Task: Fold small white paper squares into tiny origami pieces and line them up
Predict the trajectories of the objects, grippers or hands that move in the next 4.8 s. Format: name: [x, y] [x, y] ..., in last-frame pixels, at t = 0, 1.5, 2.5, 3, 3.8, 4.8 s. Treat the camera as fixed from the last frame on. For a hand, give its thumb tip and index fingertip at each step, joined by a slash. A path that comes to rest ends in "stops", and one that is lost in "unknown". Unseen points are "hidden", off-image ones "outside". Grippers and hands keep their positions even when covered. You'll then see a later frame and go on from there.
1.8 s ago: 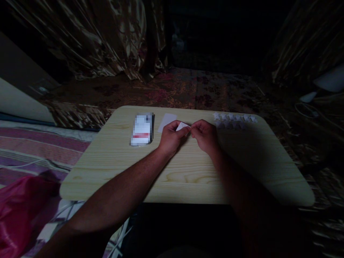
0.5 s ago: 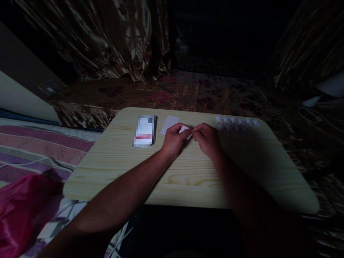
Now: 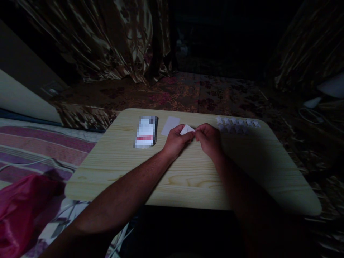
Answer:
left hand: [195, 134]/[192, 133] [196, 135]/[194, 135] [196, 137]/[194, 137] [196, 137]/[193, 137] [196, 138]/[194, 138] [196, 140]/[195, 140]

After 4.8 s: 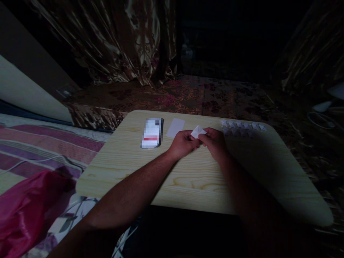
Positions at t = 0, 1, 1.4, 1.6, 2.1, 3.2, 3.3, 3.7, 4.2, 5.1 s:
left hand: [201, 143]/[200, 142] [202, 142]/[199, 143] [201, 143]/[199, 143] [201, 142]/[198, 142] [201, 142]/[198, 142] [200, 140]/[197, 140] [200, 139]/[197, 140] [200, 140]/[197, 140] [200, 139]/[197, 139] [199, 134]/[195, 136]

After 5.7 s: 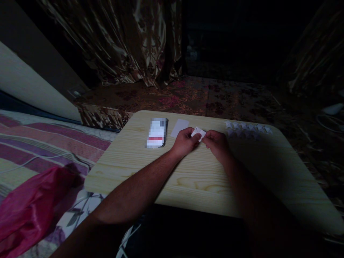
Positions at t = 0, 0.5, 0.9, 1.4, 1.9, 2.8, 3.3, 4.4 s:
right hand: [203, 139]/[205, 141] [202, 139]/[205, 142] [202, 139]/[204, 141] [202, 139]/[205, 142] [202, 139]/[205, 142] [203, 137]/[206, 140] [202, 138]/[206, 141] [201, 137]/[204, 132]

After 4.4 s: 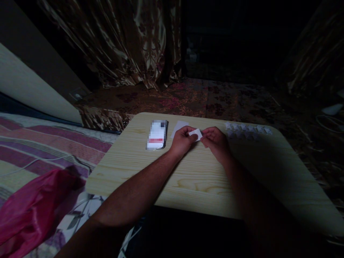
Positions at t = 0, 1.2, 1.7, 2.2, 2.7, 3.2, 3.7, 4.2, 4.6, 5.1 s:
small white folded paper: [196, 134] [199, 143] [199, 146] [199, 148] [199, 151] [198, 153] stops
left hand: [198, 136]/[196, 132] [201, 139]/[198, 141] [200, 141]/[198, 142] [200, 145]/[200, 145] [200, 148]/[200, 148] [200, 150]/[200, 149] [200, 152]/[200, 151] stops
right hand: [201, 139]/[204, 134] [203, 139]/[203, 136] [203, 142]/[202, 140] [203, 145]/[202, 143] [203, 148]/[201, 146] [203, 149]/[202, 148] stops

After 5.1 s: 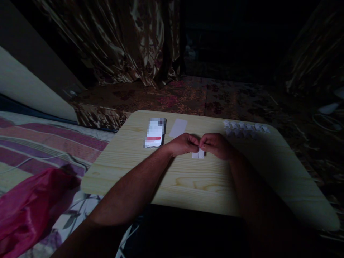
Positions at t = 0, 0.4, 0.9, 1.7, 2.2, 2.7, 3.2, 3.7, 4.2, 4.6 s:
small white folded paper: [198, 153] [199, 153] [200, 152] [201, 152] [201, 153] [202, 151] [202, 147] [202, 145] [202, 143] [201, 142]
left hand: [199, 151]/[200, 151] [199, 151]/[199, 151] [200, 151]/[200, 150] [200, 152]/[201, 151] [200, 152]/[201, 151] [204, 151]/[204, 149] [205, 147]/[202, 146] [205, 145]/[201, 146] [204, 143]/[201, 142] [203, 142]/[200, 142]
right hand: [200, 148]/[201, 148] [201, 147]/[202, 148] [202, 146]/[202, 146] [200, 146]/[201, 146] [200, 146]/[201, 146] [202, 145]/[202, 144] [204, 141]/[202, 140] [205, 141]/[204, 142] [205, 139]/[205, 137] [206, 138]/[205, 138]

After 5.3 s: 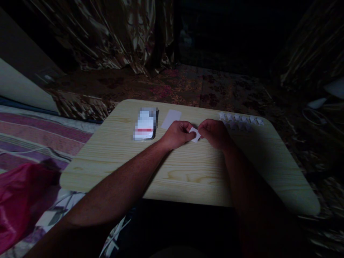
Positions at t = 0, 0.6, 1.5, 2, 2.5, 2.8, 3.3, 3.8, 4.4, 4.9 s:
small white folded paper: [195, 135] [194, 136] [195, 133] [194, 134] [194, 135] [194, 136] [193, 129] [194, 127] [192, 125] [191, 125]
left hand: [197, 136]/[193, 135] [197, 136]/[195, 135] [198, 134]/[196, 134] [198, 136]/[195, 134] [198, 135]/[195, 135] [197, 136]/[195, 135] [196, 134]/[194, 132] [195, 130]/[192, 131] [195, 130]/[195, 128] [196, 131]/[194, 129]

